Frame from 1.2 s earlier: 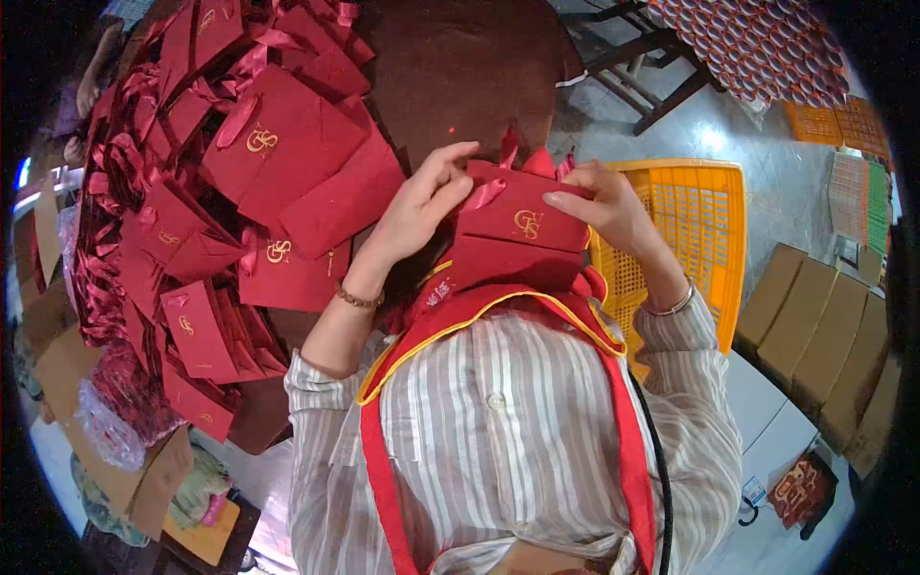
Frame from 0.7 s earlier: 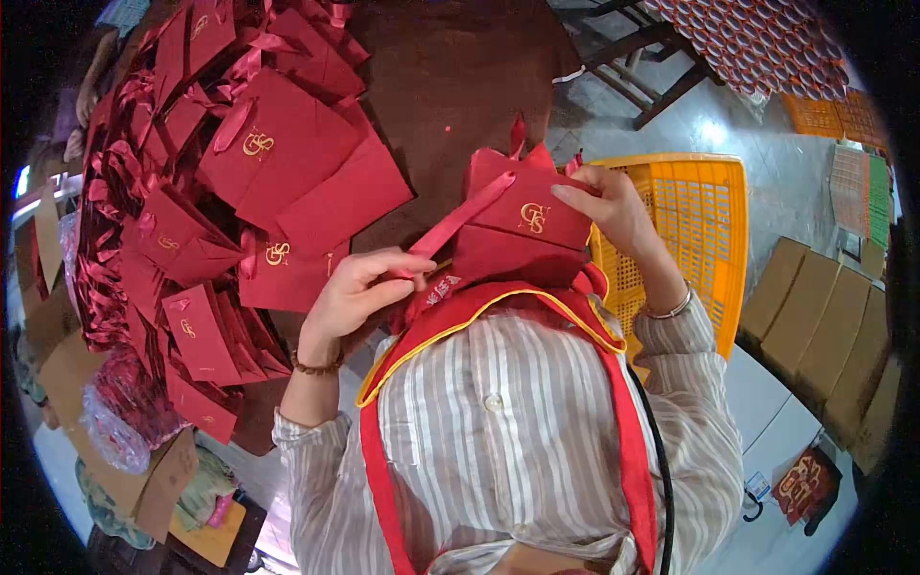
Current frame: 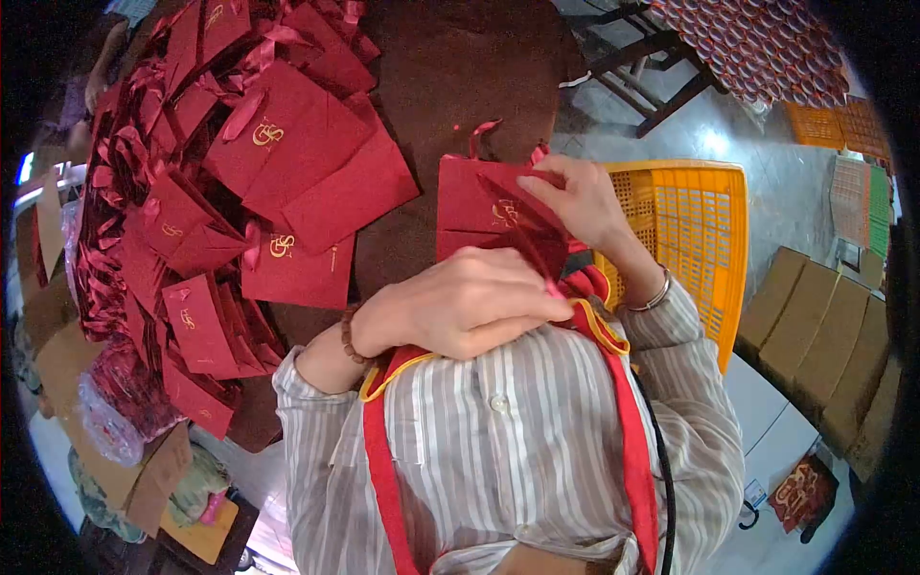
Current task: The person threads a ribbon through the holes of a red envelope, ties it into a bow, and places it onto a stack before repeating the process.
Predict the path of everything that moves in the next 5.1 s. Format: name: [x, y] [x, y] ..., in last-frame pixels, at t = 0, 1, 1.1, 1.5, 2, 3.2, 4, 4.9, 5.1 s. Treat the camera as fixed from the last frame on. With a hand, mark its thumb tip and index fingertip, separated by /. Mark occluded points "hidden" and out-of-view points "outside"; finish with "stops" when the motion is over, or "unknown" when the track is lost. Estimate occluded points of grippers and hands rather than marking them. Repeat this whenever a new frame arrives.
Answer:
red paper gift bag with gold logo: [500, 216] [487, 227] [484, 229] [479, 223] [486, 221] [489, 222] stops
pink-red satin ribbon: [529, 244] [437, 223] [450, 218] [434, 221] [447, 210] [451, 207] [463, 200] [470, 203] [473, 205]
left hand: [524, 323]/[565, 306] [429, 185]/[445, 167] [437, 187]/[454, 165] [443, 181]/[457, 158] [449, 174]/[452, 154] [474, 165]/[473, 162] [477, 168]/[474, 162] [478, 174]/[477, 166] [482, 176]/[481, 169]
right hand: [526, 182]/[535, 174] [497, 187]/[501, 176] [491, 187]/[493, 174] [493, 184]/[499, 171] [508, 182]/[511, 172] [528, 189]/[524, 182] [525, 195]/[528, 178] [521, 190]/[524, 181] [530, 179]/[523, 183]

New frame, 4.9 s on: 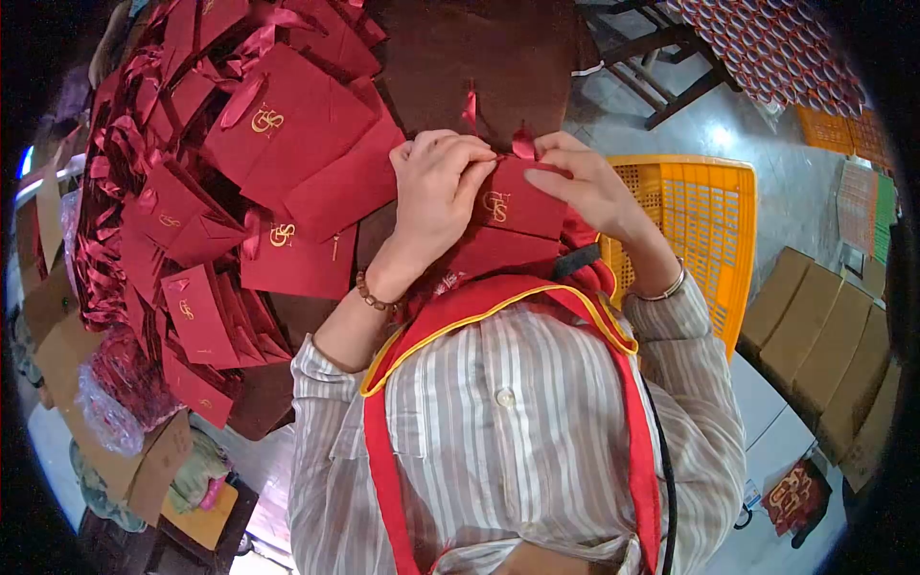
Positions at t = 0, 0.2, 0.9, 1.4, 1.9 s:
red paper gift bag with gold logo: [503, 216] [504, 215] [525, 218] [525, 219] [515, 218]
pink-red satin ribbon: [479, 194] [481, 196] [460, 168] [443, 148] [435, 151]
left hand: [488, 165]/[486, 156] [491, 166]/[490, 160] [518, 186]/[521, 181] [518, 185]/[516, 183] [500, 185]/[496, 185]

